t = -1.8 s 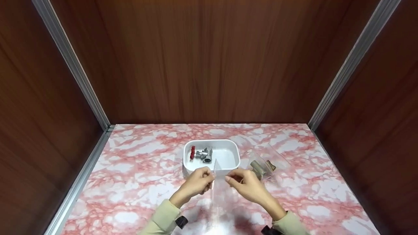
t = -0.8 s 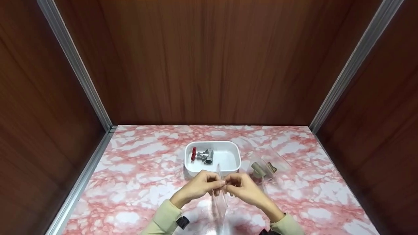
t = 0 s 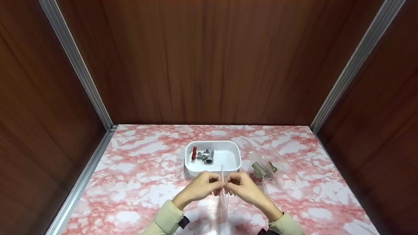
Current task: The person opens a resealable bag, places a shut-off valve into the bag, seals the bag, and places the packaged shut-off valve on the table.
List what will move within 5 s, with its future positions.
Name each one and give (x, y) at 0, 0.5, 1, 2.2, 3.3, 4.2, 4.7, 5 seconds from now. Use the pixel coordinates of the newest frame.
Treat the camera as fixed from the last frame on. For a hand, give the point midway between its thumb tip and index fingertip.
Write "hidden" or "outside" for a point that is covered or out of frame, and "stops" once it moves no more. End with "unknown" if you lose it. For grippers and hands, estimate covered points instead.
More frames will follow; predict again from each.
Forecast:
right hand: (228, 185) (228, 185) (229, 186) (230, 183) (231, 180) (231, 178) (231, 177) (234, 177)

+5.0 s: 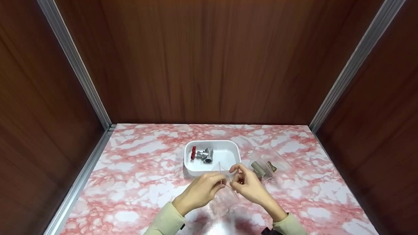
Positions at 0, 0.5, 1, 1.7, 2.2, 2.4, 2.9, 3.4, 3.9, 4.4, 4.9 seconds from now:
clear resealable plastic bag: (225, 196) (226, 193) (226, 193) (224, 194) (226, 194) (226, 194) (226, 192) (224, 190) (222, 190) (222, 189) (216, 191)
left hand: (229, 183) (225, 184) (223, 182) (226, 183) (230, 182) (233, 182) (229, 178) (227, 177) (227, 177) (223, 182) (223, 176)
right hand: (234, 176) (241, 176) (248, 177) (236, 177) (232, 175) (231, 175) (239, 172) (234, 166) (226, 193) (235, 179) (226, 184)

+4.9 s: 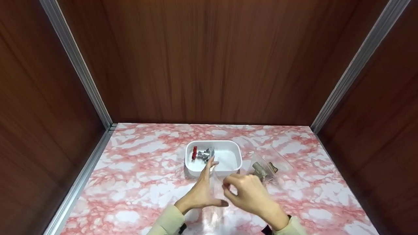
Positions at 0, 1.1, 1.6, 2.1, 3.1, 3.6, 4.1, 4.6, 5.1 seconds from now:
clear resealable plastic bag: (217, 192) (215, 192) (213, 190) (211, 189) (208, 191) (208, 191) (211, 193) stops
metal shut-off valve with red handwheel: (204, 155) (204, 155) (204, 155) (204, 155) (204, 155) (203, 154) (210, 158) (213, 159) (214, 158)
left hand: (224, 177) (226, 180) (218, 175) (218, 178) (213, 181) (214, 183) (217, 183) stops
right hand: (227, 185) (227, 190) (232, 151) (226, 130) (215, 147) (212, 153) (220, 156) (225, 159) (223, 155)

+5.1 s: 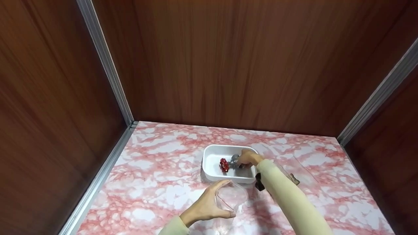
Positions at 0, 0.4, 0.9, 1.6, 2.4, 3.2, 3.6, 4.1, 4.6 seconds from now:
clear resealable plastic bag: (231, 203) (231, 203) (230, 202) (229, 197) (231, 191) (234, 190) stops
metal shut-off valve with red handwheel: (232, 164) (232, 165) (234, 167) (235, 167) (240, 162) (248, 156) (251, 156) (251, 156) (246, 165)
left hand: (237, 193) (237, 193) (238, 192) (235, 186) (238, 181) (239, 178) (240, 177) stops
right hand: (242, 162) (241, 162) (242, 160) (241, 162) (245, 158) (253, 153) (254, 151) (254, 150) (249, 157)

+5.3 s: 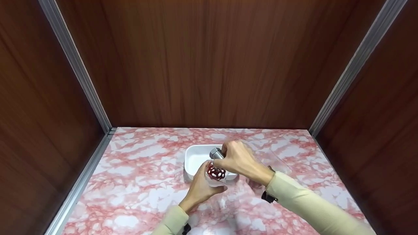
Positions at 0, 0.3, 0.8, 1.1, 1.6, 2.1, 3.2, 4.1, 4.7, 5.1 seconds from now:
clear resealable plastic bag: (217, 185) (217, 186) (217, 187) (217, 187) (218, 188) (218, 190) (218, 193) (217, 195) (218, 196) (215, 188)
metal shut-off valve with red handwheel: (217, 163) (217, 166) (217, 169) (217, 171) (216, 172) (215, 174) (214, 176) (213, 178) (213, 179) (210, 189)
right hand: (223, 158) (222, 161) (222, 164) (223, 166) (223, 167) (223, 171) (222, 176) (220, 178) (219, 180) (224, 177)

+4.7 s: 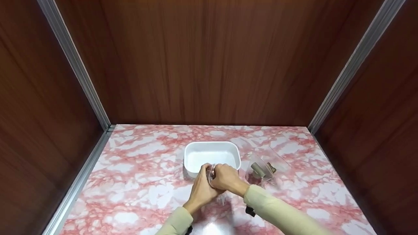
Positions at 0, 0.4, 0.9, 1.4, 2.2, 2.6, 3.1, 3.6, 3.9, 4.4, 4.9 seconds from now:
clear resealable plastic bag: (217, 193) (214, 185) (215, 185) (216, 186) (219, 194) stops
metal shut-off valve with red handwheel: (213, 176) (210, 186) (212, 188) (211, 190) (220, 198) stops
left hand: (222, 173) (218, 168) (217, 164) (212, 165) (209, 181) (208, 181) (210, 182) stops
right hand: (219, 176) (224, 173) (228, 193) (231, 187) (238, 180) (238, 178) (222, 181) (214, 182) (213, 180) (218, 181) (221, 180)

